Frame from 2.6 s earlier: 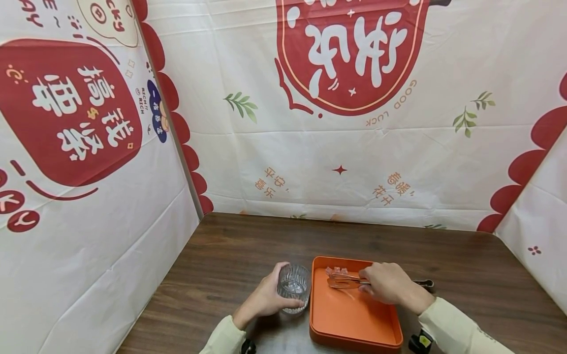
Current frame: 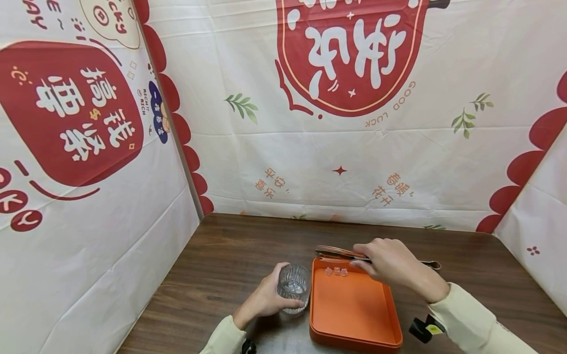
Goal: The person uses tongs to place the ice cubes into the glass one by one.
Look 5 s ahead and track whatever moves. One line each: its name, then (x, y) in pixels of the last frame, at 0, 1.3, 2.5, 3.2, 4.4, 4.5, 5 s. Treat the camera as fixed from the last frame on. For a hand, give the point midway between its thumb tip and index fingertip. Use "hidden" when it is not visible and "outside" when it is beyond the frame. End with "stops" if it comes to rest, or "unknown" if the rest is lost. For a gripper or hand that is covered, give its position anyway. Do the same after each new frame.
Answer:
metal tongs: (357, 258) (331, 258) (347, 256) (359, 259) (354, 272) stops
clear ice cube: (322, 253) (298, 256) hidden hidden hidden hidden hidden
right hand: (366, 263) (342, 266) (352, 263) (363, 266) (361, 278) stops

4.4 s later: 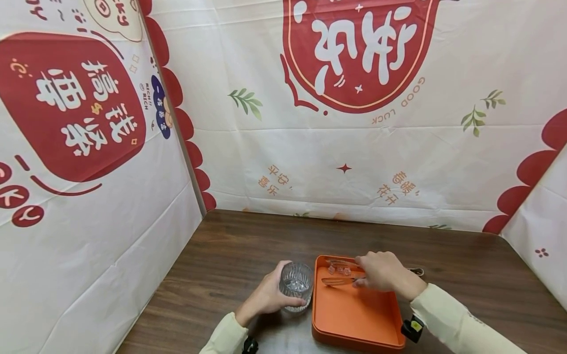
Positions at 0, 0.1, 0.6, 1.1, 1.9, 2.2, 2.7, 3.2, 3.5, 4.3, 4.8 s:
metal tongs: (358, 271) (358, 272) (354, 272) (356, 272) (356, 272) (356, 273) (355, 273) (356, 272) (359, 272) (369, 266) (372, 260)
clear ice cube: (332, 268) (332, 268) (332, 268) (332, 268) (331, 271) (331, 271) (330, 272) (329, 272) (330, 271) (336, 263) (337, 254)
right hand: (365, 278) (364, 278) (364, 280) (363, 280) (365, 282) (364, 282) (365, 282) (365, 281) (367, 280) (375, 274) (380, 266)

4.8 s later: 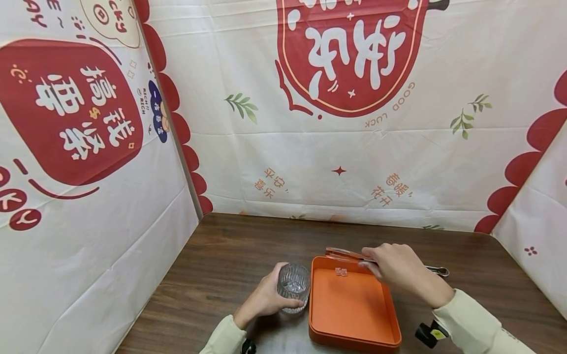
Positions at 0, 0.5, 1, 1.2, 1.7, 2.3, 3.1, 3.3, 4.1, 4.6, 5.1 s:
metal tongs: (367, 260) (363, 257) (351, 256) (345, 256) (330, 259) (328, 260) (332, 262) (340, 261) (368, 267) (370, 273) (372, 277)
clear ice cube: (332, 255) (326, 251) (315, 251) (308, 252) (296, 257) (293, 258) hidden hidden hidden hidden hidden
right hand: (375, 265) (372, 263) (361, 263) (354, 263) (340, 267) (338, 269) (339, 269) (345, 267) (370, 274) (374, 279) (376, 282)

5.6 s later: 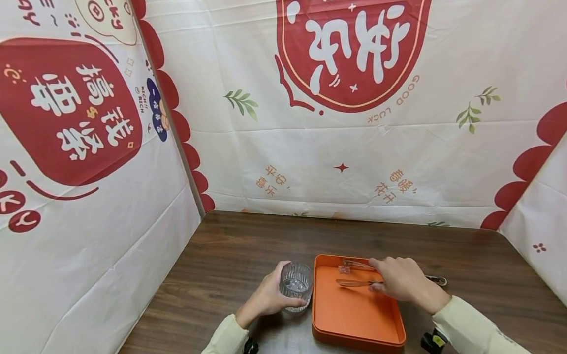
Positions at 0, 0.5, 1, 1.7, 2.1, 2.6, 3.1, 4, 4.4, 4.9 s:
metal tongs: (374, 274) (374, 277) (373, 276) (369, 280) (367, 279) (366, 281) (366, 281) (369, 273) (371, 265) (372, 259)
clear ice cube: (347, 269) (347, 269) (348, 271) (343, 277) (341, 277) (341, 278) (340, 278) (340, 269) (339, 261) (337, 254)
right hand: (377, 280) (378, 281) (379, 283) (378, 287) (377, 286) (376, 287) (375, 288) (376, 280) (378, 272) (378, 266)

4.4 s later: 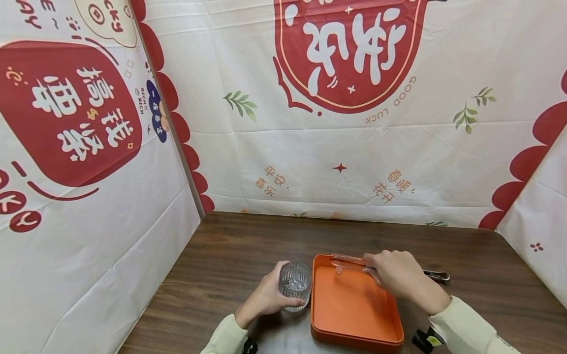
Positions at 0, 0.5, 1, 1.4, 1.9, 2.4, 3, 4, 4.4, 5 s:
metal tongs: (369, 265) (370, 259) (366, 256) (359, 256) (343, 256) (334, 259) (332, 259) (346, 258) (356, 257) (365, 264)
clear ice cube: (338, 261) (335, 253) (329, 249) (323, 250) (307, 252) (299, 256) (297, 257) hidden hidden hidden
right hand: (376, 272) (376, 266) (372, 262) (366, 262) (350, 263) (342, 265) (339, 266) (350, 264) (361, 264) (369, 271)

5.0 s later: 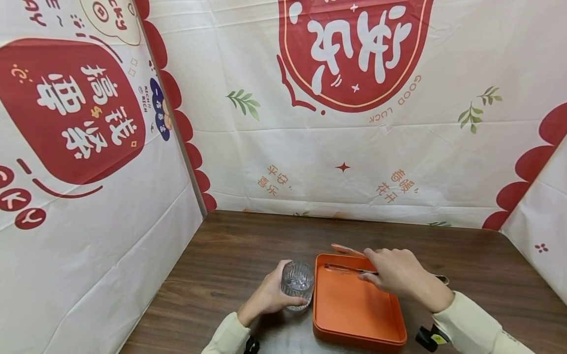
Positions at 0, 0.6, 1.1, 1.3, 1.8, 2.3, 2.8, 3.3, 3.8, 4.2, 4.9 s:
metal tongs: (368, 264) (370, 271) (369, 274) (367, 274) (367, 275) (367, 275) (365, 278) (363, 279) (362, 280) (366, 273) (370, 265)
right hand: (372, 271) (373, 277) (373, 282) (373, 282) (373, 282) (374, 283) (372, 285) (372, 286) (372, 286) (373, 281) (377, 272)

